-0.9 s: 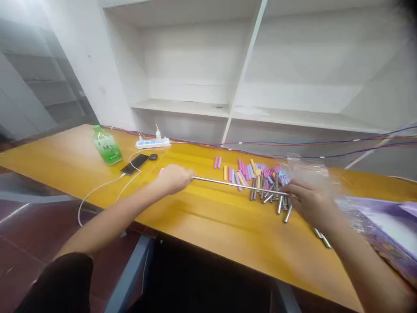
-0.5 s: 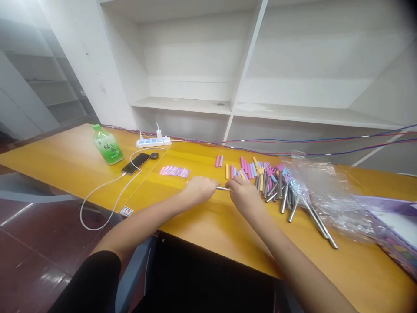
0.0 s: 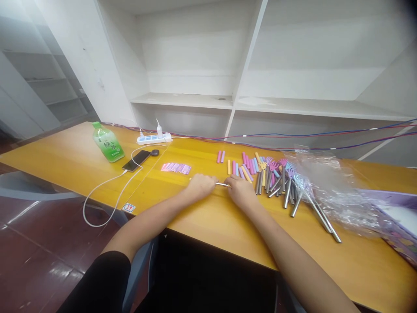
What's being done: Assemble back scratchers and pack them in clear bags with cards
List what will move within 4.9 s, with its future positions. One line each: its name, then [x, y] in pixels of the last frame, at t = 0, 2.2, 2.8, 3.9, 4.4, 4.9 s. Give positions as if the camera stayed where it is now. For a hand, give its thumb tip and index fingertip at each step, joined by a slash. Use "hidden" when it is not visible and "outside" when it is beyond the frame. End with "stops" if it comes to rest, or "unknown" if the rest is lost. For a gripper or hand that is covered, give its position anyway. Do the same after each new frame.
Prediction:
yellow telescopic back scratcher: [222, 183] hidden [221, 168] [221, 181] stops
clear plastic bag: hidden [250, 142] [223, 155] [195, 163] [200, 164] [203, 167]
right hand: [231, 185]/[225, 185] [251, 153]/[256, 154] [226, 169]/[220, 169] [222, 183]/[218, 187] [222, 183]/[226, 197] [222, 182]/[225, 196]

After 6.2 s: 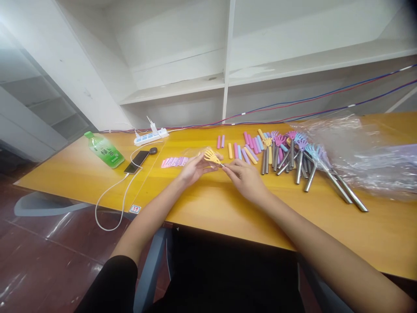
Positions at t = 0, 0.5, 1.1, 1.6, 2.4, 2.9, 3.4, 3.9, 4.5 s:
yellow telescopic back scratcher: [223, 166] [225, 163] [225, 164] [224, 165] [207, 157] [203, 157] [205, 152] [211, 149] [211, 151]
clear plastic bag: [201, 158] [198, 155] [201, 155] [206, 155] [193, 149] [191, 147] [199, 145] [208, 142] [210, 149]
left hand: [205, 151]/[215, 154] [202, 149]/[206, 149] [207, 154]/[211, 151] [214, 160]/[218, 159] [207, 156]/[201, 153] [210, 161]/[206, 154] [222, 174]/[220, 156] [227, 181]/[228, 163] [221, 171]/[227, 173]
right hand: [224, 168]/[221, 173] [225, 165]/[224, 166] [225, 165]/[228, 167] [224, 168]/[236, 169] [223, 170]/[228, 167] [220, 174]/[220, 169] [220, 176]/[218, 173] [222, 173]/[223, 174] [221, 176]/[215, 173]

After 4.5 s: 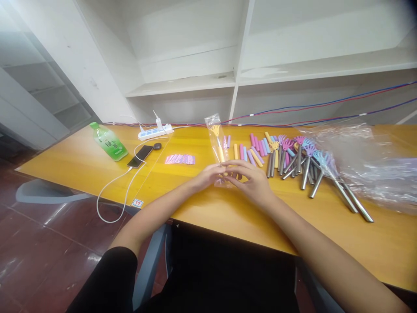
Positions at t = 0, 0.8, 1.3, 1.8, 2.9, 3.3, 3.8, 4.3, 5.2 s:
yellow telescopic back scratcher: [220, 150] [221, 149] [215, 146] [217, 148] [228, 147] [222, 145] stops
clear plastic bag: [218, 148] [221, 148] [214, 141] [217, 143] [228, 138] [220, 134] stops
left hand: [229, 171]/[234, 173] [224, 163]/[227, 165] [222, 160]/[225, 159] [225, 164]/[226, 165] [230, 185]/[233, 176] [230, 178]/[234, 165] [228, 176]/[233, 165] [229, 174]/[232, 168] [227, 170]/[231, 162]
right hand: [228, 176]/[222, 173] [233, 176]/[223, 171] [227, 180]/[224, 181] [222, 191]/[222, 178] [226, 177]/[231, 173] [228, 172]/[234, 162] [229, 171]/[230, 172] [228, 172]/[233, 166] [233, 163]/[234, 167]

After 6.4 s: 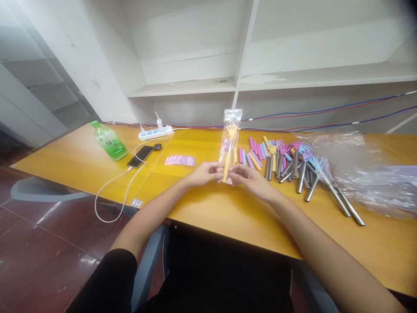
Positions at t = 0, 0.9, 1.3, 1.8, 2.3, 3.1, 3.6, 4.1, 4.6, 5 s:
yellow telescopic back scratcher: [229, 153] [220, 198] [219, 204] [209, 199] [210, 198] [213, 218] stops
clear plastic bag: [229, 146] [220, 193] [218, 201] [207, 195] [209, 195] [212, 213] stops
small pink card: hidden hidden hidden hidden hidden [227, 163] [233, 159] [227, 161] [220, 171] [218, 176]
left hand: [226, 176]/[229, 170] [223, 165]/[224, 155] [221, 164]/[221, 160] [198, 144]/[197, 150] [197, 144]/[196, 150] [218, 161]/[212, 164] stops
right hand: [230, 171]/[230, 171] [223, 177]/[219, 183] [218, 182]/[216, 189] unknown

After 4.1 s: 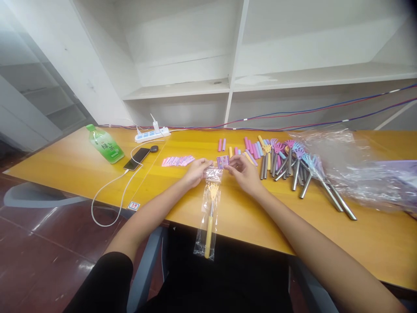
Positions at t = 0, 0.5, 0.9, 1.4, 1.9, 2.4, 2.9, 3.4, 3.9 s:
yellow telescopic back scratcher: [211, 219] [211, 220] [211, 220] [208, 219] [212, 213] [211, 207] [213, 209] stops
clear plastic bag: [209, 214] [209, 216] [209, 216] [206, 214] [211, 209] [209, 205] [212, 205] stops
small pink card: [223, 162] [216, 171] [214, 177] [213, 176] [221, 174] [218, 166] stops
left hand: [215, 160]/[209, 165] [216, 162]/[210, 167] [216, 162]/[209, 167] [215, 161]/[208, 166] [224, 175]/[222, 173] [220, 167]/[219, 166] [223, 170]/[221, 167] [222, 170]/[218, 171] [220, 169]/[217, 169]
right hand: [225, 165]/[230, 163] [223, 170]/[221, 169] [222, 174]/[213, 170] [222, 171]/[220, 160] [226, 164]/[226, 167] [225, 171]/[220, 171] [226, 164]/[228, 168] [218, 174]/[223, 172] [221, 171]/[224, 170]

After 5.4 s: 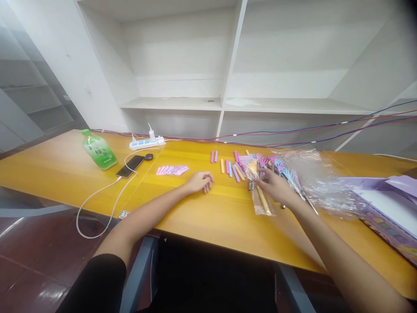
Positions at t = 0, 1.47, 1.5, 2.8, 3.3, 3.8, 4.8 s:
pink telescopic back scratcher: hidden hidden hidden [208, 178] [208, 179] [210, 179] [216, 193]
pink handle sleeve: hidden hidden hidden hidden hidden [211, 171] [220, 197]
left hand: [210, 180]/[213, 181] [209, 183]/[212, 186] [209, 183]/[212, 186] [214, 171]/[210, 179] [214, 171]/[211, 180] [214, 171]/[213, 182] [225, 185]/[217, 198]
right hand: [253, 178]/[256, 172] [311, 170]/[315, 174] [299, 168]/[304, 173] [223, 164]/[225, 169] [224, 162]/[226, 166] [218, 167]/[221, 174] [220, 181]/[215, 189]

